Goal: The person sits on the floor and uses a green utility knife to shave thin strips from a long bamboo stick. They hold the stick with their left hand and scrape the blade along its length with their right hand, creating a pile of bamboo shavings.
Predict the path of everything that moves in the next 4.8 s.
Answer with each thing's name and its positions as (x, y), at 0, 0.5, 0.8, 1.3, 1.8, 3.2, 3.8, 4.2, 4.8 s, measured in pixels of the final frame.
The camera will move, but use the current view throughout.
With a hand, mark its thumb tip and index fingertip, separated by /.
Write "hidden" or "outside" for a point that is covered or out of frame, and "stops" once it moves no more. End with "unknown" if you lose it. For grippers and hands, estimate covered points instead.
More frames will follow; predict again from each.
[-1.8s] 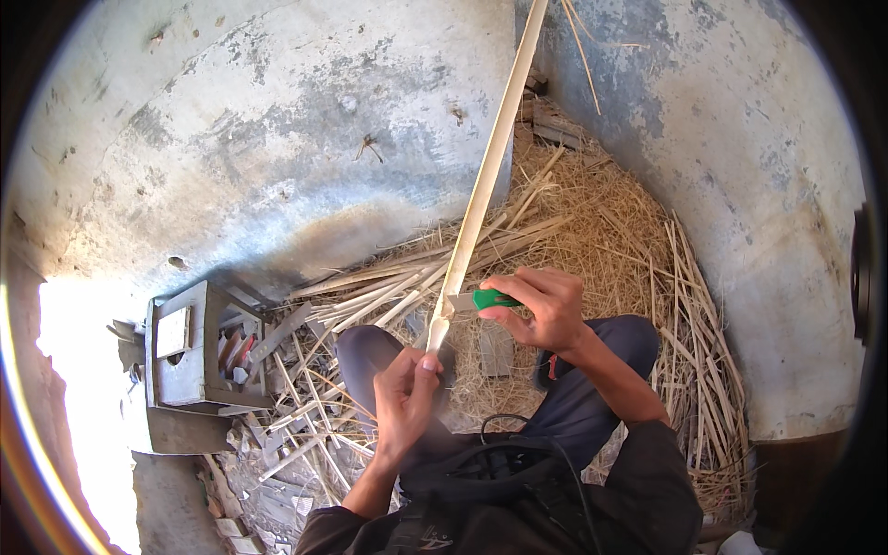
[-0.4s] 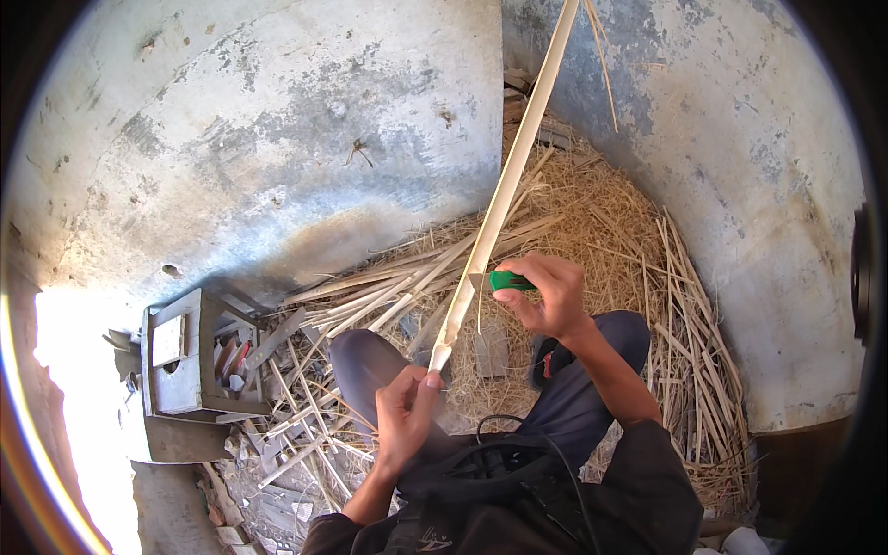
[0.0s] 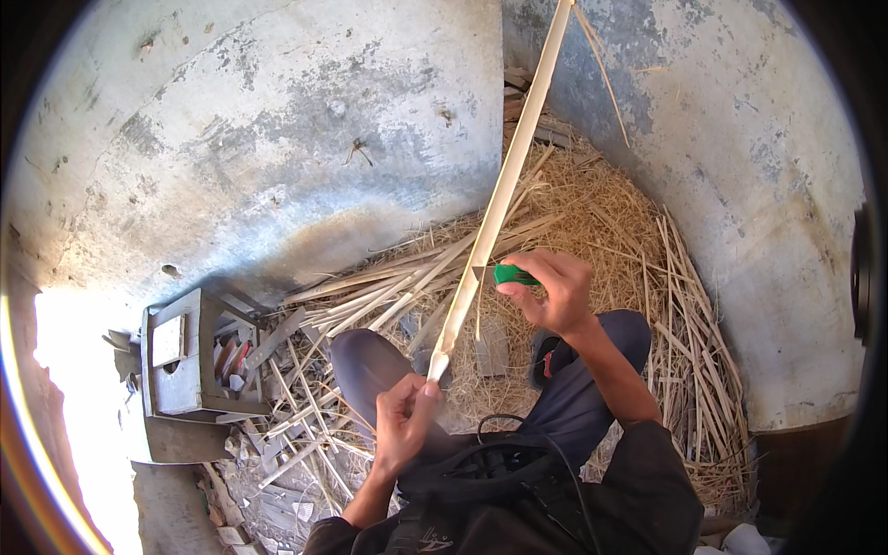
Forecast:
long bamboo stick: (511, 173) (502, 217) (507, 224) (505, 230) (504, 229) (494, 253) (488, 287) (485, 301) (471, 267)
green utility knife: (509, 275) (534, 239) (548, 219) (538, 243) (534, 255) (513, 277) (544, 228) (560, 209) (521, 263)
left hand: (431, 386)/(437, 397) (423, 404)/(428, 421) (416, 420)/(422, 432) (422, 362)/(427, 333) (458, 330)/(471, 342) (441, 363)/(453, 382) (437, 388)/(444, 410) (430, 402)/(435, 422) (424, 364)/(436, 388)
right hand: (494, 289)/(506, 264) (522, 244)/(533, 228) (537, 223)/(546, 216) (524, 251)/(532, 234) (525, 259)/(537, 239) (499, 290)/(509, 266) (532, 233)/(544, 228) (548, 213)/(554, 210) (513, 274)/(511, 261)

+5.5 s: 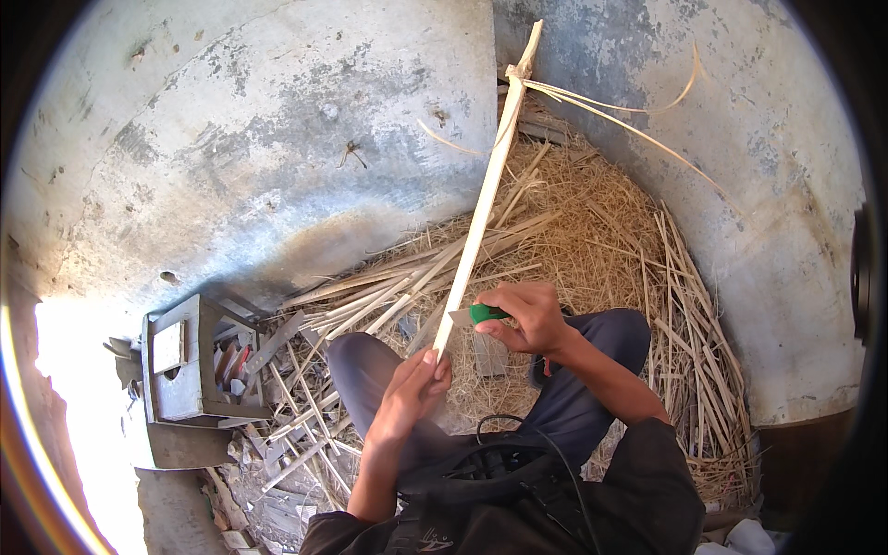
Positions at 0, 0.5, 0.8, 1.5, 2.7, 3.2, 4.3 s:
long bamboo stick: (475, 239) (470, 238) (466, 241) (461, 240) (501, 294) (497, 302) (472, 246)
green utility knife: (484, 314) (481, 309) (479, 306) (478, 323) (562, 218) (568, 207) (479, 306)
left hand: (429, 347)/(439, 376) (427, 346)/(437, 376) (425, 348)/(433, 378) (417, 353)/(427, 382) (440, 387)/(443, 415) (432, 394)/(434, 421) (431, 351)/(430, 369)
right hand: (471, 332)/(482, 304) (469, 324)/(480, 298) (468, 322)/(478, 298) (467, 341)/(476, 316) (551, 217)/(554, 222) (571, 205)/(555, 207) (465, 320)/(475, 298)

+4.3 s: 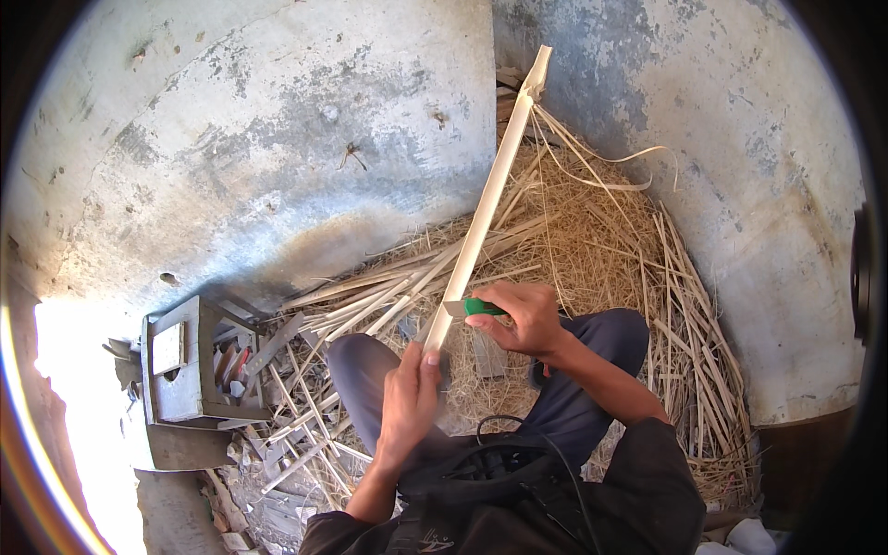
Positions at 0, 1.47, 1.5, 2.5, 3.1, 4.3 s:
long bamboo stick: (472, 247) (458, 262) (461, 265) (495, 297) (472, 268) (462, 243)
green utility knife: (479, 307) (506, 272) (507, 273) (575, 220) (512, 265) (472, 316)
left hand: (432, 352)/(430, 369) (414, 369)/(419, 395) (417, 369)/(420, 395) (437, 399)/(433, 413) (428, 370)/(438, 382) (425, 354)/(433, 372)
right hand: (465, 321)/(475, 298) (494, 280)/(500, 262) (494, 281)/(500, 262) (564, 218)/(561, 214) (499, 278)/(503, 255) (464, 329)/(472, 306)

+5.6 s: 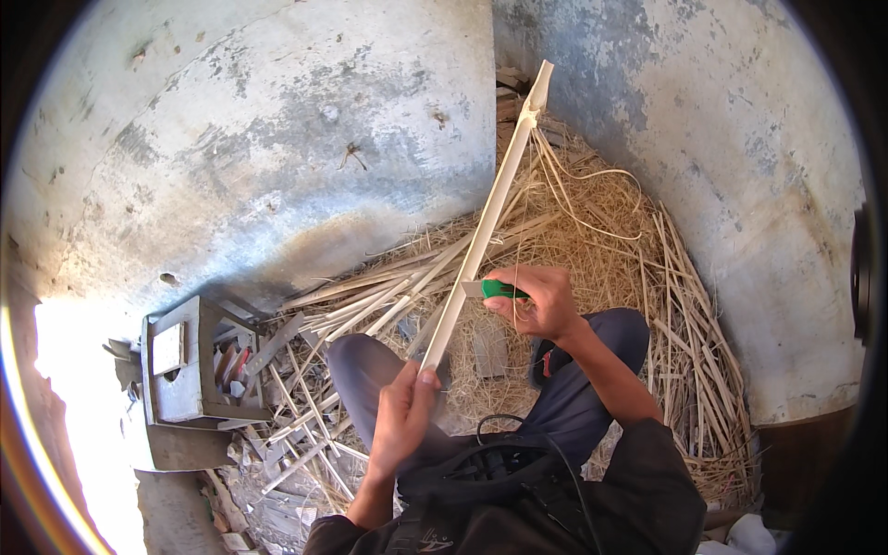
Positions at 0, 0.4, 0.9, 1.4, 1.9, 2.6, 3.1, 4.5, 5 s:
long bamboo stick: (475, 258) (480, 268) (473, 275) (468, 284) (473, 296) (473, 307) (457, 282) (479, 254) (469, 258)
green utility knife: (497, 289) (523, 267) (517, 264) (515, 264) (546, 231) (551, 220) (530, 251) (491, 290) (485, 288)
left hand: (428, 369)/(435, 389) (432, 378)/(438, 397) (430, 381)/(434, 402) (427, 388)/(428, 404) (429, 400)/(429, 416) (427, 406)/(430, 426) (419, 379)/(424, 400) (429, 359)/(449, 355) (425, 360)/(433, 368)
right hand: (483, 303)/(490, 278) (508, 276)/(515, 256) (503, 275)/(509, 253) (501, 272)/(510, 255) (525, 232)/(534, 221) (537, 219)/(537, 217) (512, 263)/(513, 239) (481, 305)/(490, 283) (477, 301)/(486, 280)

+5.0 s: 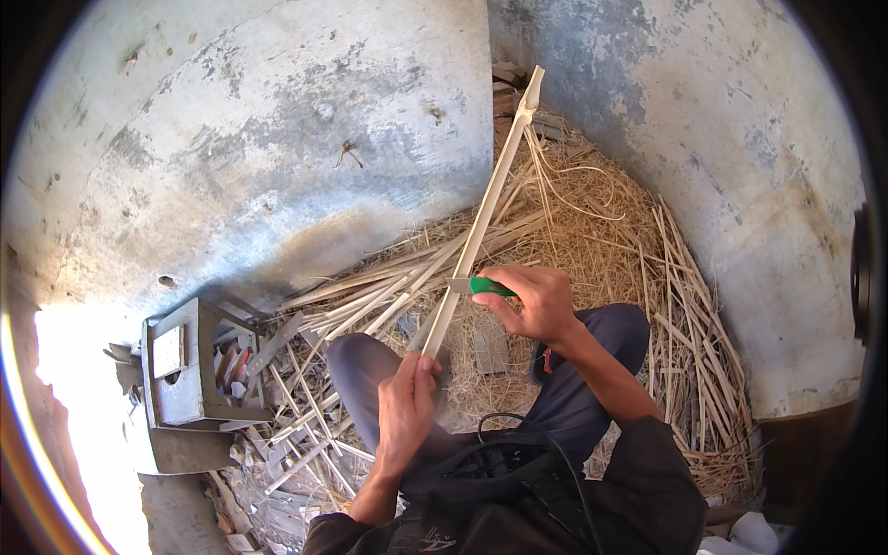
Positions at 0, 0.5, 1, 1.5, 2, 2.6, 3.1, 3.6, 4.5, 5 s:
long bamboo stick: (468, 255) (467, 264) (466, 272) (467, 296) (466, 300) (483, 258) (485, 256) (477, 259) (467, 270) (476, 294)
green utility knife: (484, 286) (488, 281) (498, 265) (531, 228) (533, 216) (498, 283) (496, 292) (492, 287) (507, 257) (546, 220)
left hand: (424, 359)/(433, 368) (422, 361)/(429, 370) (419, 366)/(426, 377) (416, 389)/(423, 396) (416, 390)/(428, 392) (427, 368)/(441, 355) (432, 367)/(445, 352) (431, 368)/(442, 355) (422, 374)/(436, 365) (420, 396)/(433, 390)
right hand: (476, 299)/(486, 278) (478, 292)/(491, 274) (493, 269)/(504, 258) (526, 225)/(535, 224) (537, 218)/(528, 232) (486, 297)/(494, 273) (484, 309)/(492, 283) (482, 301)/(493, 278) (492, 266)/(506, 253) (533, 220)/(540, 220)

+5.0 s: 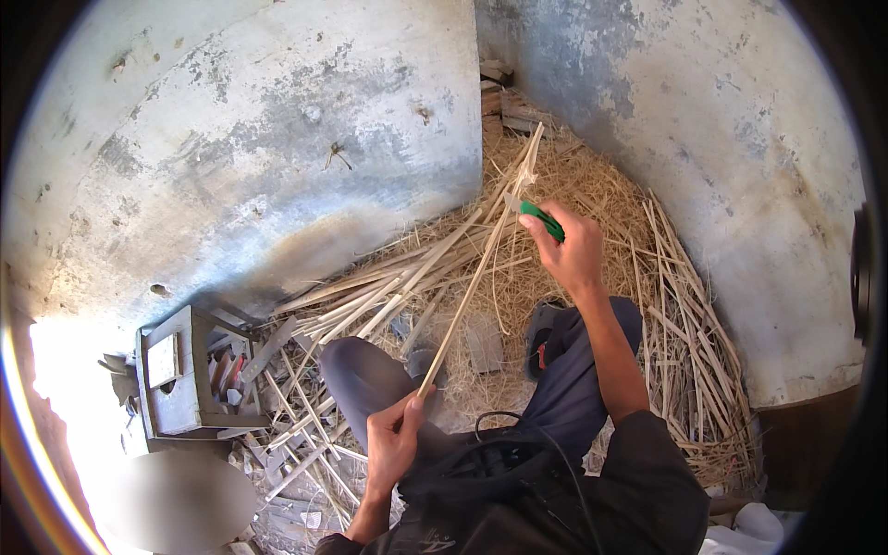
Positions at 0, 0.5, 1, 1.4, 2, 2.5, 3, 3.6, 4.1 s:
long bamboo stick: (469, 293) (467, 301) (453, 267) (472, 251) (478, 251) (468, 257) (464, 259) (513, 288) (467, 257)
green utility knife: (537, 216) (537, 204) (518, 252) (493, 286) (496, 282) (497, 277) (498, 275) (542, 222) (506, 277)
left hand: (416, 397)/(429, 390) (418, 401)/(425, 388) (413, 377)/(416, 361) (419, 369)/(435, 365) (426, 375)/(439, 365) (424, 373)/(431, 358) (421, 373)/(422, 355) (434, 397)/(435, 378) (418, 383)/(414, 361)
right hand: (524, 216)/(531, 216) (538, 202)/(529, 222) (499, 266)/(504, 247) (477, 305)/(481, 273) (481, 298)/(486, 268) (483, 292)/(488, 263) (485, 290)/(490, 259) (529, 226)/(531, 218) (490, 291)/(499, 264)

